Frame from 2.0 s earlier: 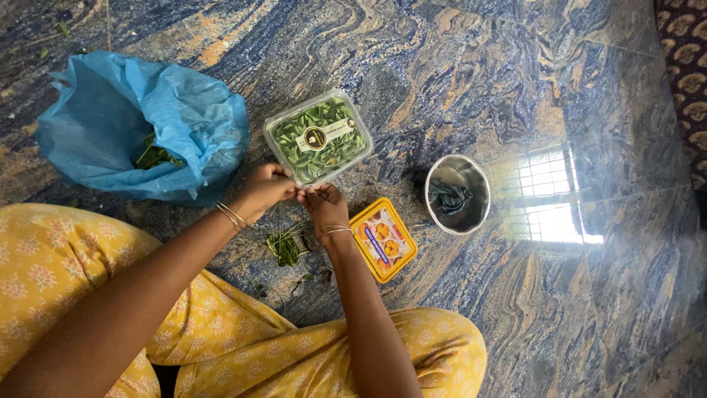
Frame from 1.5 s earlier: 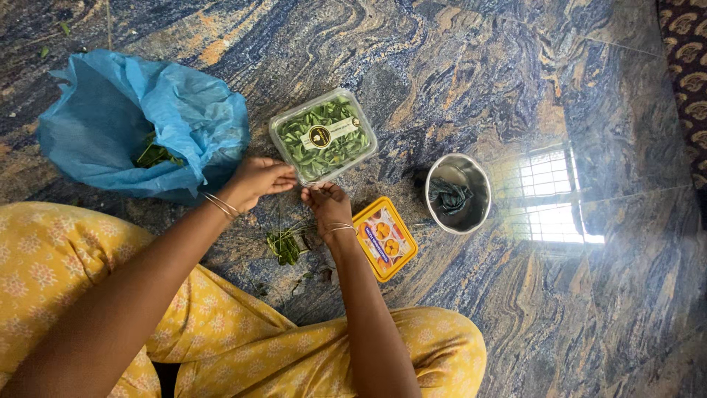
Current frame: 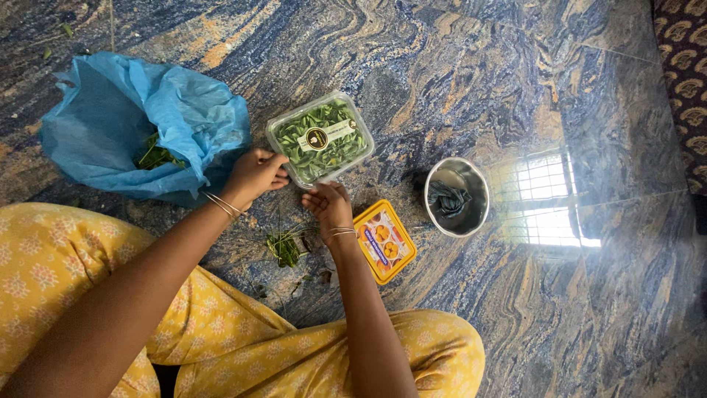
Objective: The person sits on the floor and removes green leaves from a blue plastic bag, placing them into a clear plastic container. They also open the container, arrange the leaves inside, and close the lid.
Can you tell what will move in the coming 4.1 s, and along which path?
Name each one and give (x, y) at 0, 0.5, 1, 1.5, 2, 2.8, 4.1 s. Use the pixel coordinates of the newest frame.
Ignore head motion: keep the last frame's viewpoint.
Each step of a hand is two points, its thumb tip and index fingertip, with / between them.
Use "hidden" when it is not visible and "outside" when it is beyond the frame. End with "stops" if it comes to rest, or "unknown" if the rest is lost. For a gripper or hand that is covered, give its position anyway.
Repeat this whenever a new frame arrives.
blue plastic bag of greens: (146, 128) (146, 128) (156, 134) (116, 120) (156, 157) (219, 196) (259, 198)
left hand: (284, 156)/(284, 169) (88, 144)/(31, 123) (81, 94)/(91, 55) (101, 97)/(32, 38) (81, 102)/(91, 57) (203, 126)/(214, 60) (280, 188)/(294, 152)
right hand: (322, 184)/(325, 185) (271, 194)/(280, 185) (232, 150)/(235, 157) (177, 178)/(180, 171) (205, 211)/(206, 189) (306, 250)/(306, 244) (337, 210)/(349, 196)

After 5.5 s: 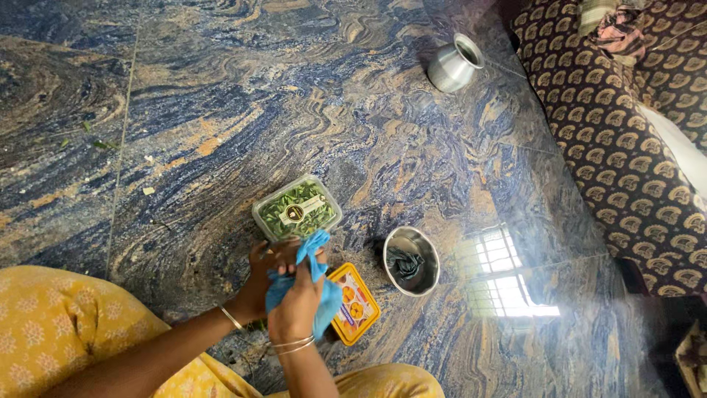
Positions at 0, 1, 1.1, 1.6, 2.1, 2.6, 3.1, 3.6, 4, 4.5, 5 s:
blue plastic bag of greens: (304, 285) (280, 276) (284, 267) (295, 321) (278, 249) (279, 247) (301, 228) (285, 249) (276, 253) (274, 276) (264, 272)
left hand: (302, 287)/(300, 256) (292, 286)/(293, 267) (304, 289)/(303, 271) (325, 348)/(340, 340) (291, 246)/(291, 244) (284, 234)/(291, 235) (286, 257)/(293, 247) (292, 248)/(285, 237) (284, 244)/(275, 223) (284, 242)/(279, 230) (274, 242)/(280, 235)
right hand: (301, 254)/(304, 247) (353, 250)/(353, 252) (370, 247)/(370, 253) (315, 310)/(308, 292) (276, 282)/(269, 260) (294, 267)/(292, 257) (315, 237)/(319, 233) (300, 246)/(304, 233) (301, 251)/(310, 234) (297, 251)/(290, 239) (297, 243)/(290, 232)

